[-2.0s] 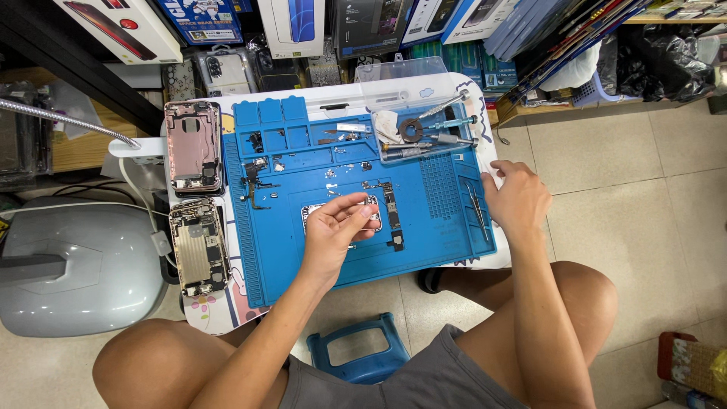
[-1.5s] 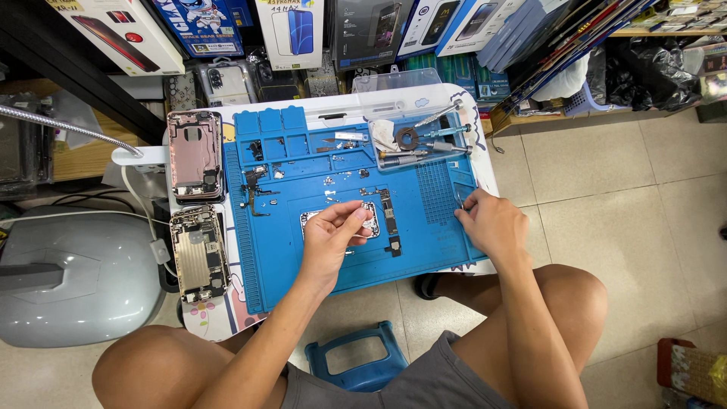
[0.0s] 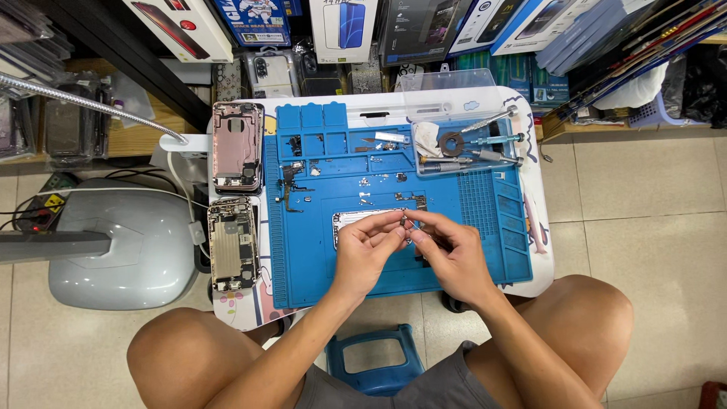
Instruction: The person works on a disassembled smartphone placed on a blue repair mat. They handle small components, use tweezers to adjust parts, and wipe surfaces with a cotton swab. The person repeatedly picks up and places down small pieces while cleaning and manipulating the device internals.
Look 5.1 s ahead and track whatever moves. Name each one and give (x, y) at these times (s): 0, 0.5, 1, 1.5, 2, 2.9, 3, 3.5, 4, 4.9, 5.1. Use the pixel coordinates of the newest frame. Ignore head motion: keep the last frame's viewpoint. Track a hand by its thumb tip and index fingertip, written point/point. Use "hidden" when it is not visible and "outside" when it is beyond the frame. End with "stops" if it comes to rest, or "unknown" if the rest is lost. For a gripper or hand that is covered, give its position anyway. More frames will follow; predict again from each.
right hand: (412, 232)/(401, 214) (410, 233)/(402, 224) (412, 233)/(405, 225) (411, 232)/(403, 227) (412, 232)/(405, 231) stops

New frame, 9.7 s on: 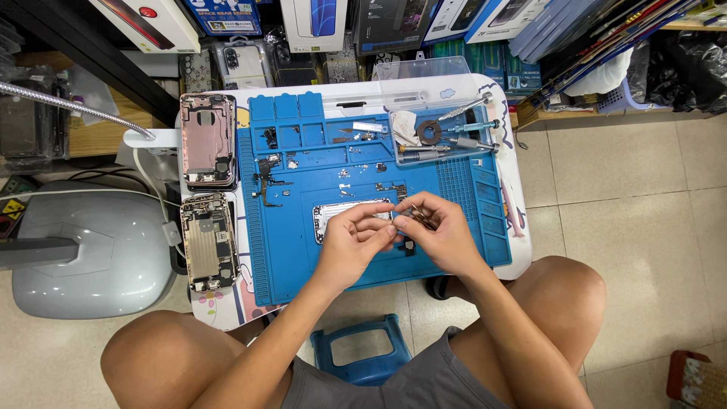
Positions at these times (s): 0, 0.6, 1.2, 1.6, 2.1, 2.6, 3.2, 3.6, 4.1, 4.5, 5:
small metal phone component: (393, 220) (389, 217) (379, 206) (384, 209) (386, 215) (386, 216) (383, 215) (382, 217) (381, 214) stops
metal tweezers: (420, 219) (417, 227) (423, 209) (407, 223) (410, 223) (406, 224) stops
left hand: (395, 231)/(393, 209) (386, 218)/(377, 201) (381, 214)/(384, 202) (388, 220)/(389, 206) (389, 226)/(392, 213) (385, 227)/(390, 213) (383, 226)/(388, 214) (384, 226)/(387, 215) (382, 222)/(385, 212) stops
right hand: (397, 219)/(393, 216) (392, 220)/(389, 224) (416, 203)/(403, 202) (399, 220)/(386, 199) (397, 224)/(383, 204) (395, 223)/(382, 203) (393, 222)/(379, 203) (389, 220)/(375, 201) stops

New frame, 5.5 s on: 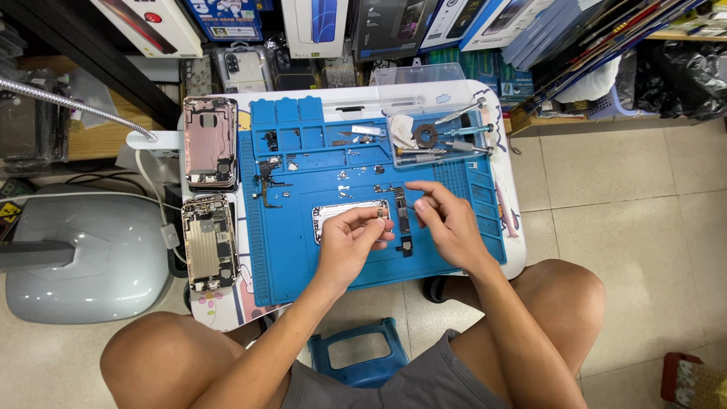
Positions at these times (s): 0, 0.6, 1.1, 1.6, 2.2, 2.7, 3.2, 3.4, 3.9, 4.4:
metal tweezers: (428, 204) (488, 198) stops
white and pink toothbrush: (502, 198) hidden hidden (538, 158) (414, 205) (408, 221) (410, 207) (407, 212) (414, 215) (416, 214)
left hand: (383, 223)/(386, 211) (384, 220)/(388, 211) (383, 221)/(386, 206) (380, 217)/(383, 202) stops
right hand: (421, 201)/(406, 185) (484, 196)/(482, 192) (511, 187)/(513, 185) (538, 182)/(539, 181) (423, 209)/(418, 216) (416, 215)/(411, 229) (416, 206)/(414, 224) (414, 210)/(413, 224) (418, 211)/(418, 231) (419, 210)/(419, 228)

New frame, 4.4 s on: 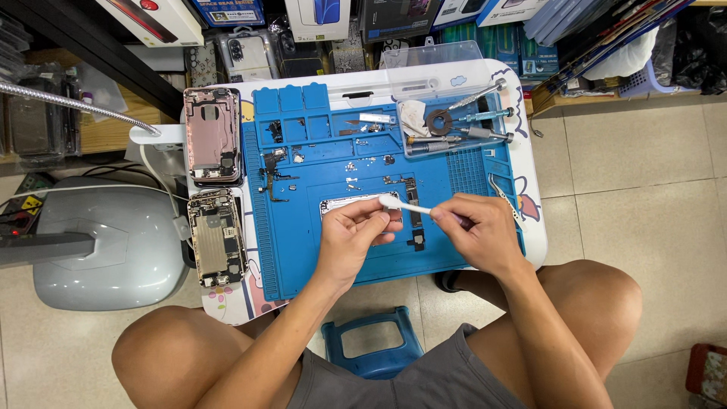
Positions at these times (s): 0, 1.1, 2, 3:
white and pink toothbrush: (429, 211) (441, 209) (438, 205) (546, 142)
right hand: (433, 206)/(433, 224) (444, 206)/(448, 223) (437, 206)/(438, 222) (548, 165)/(553, 154)

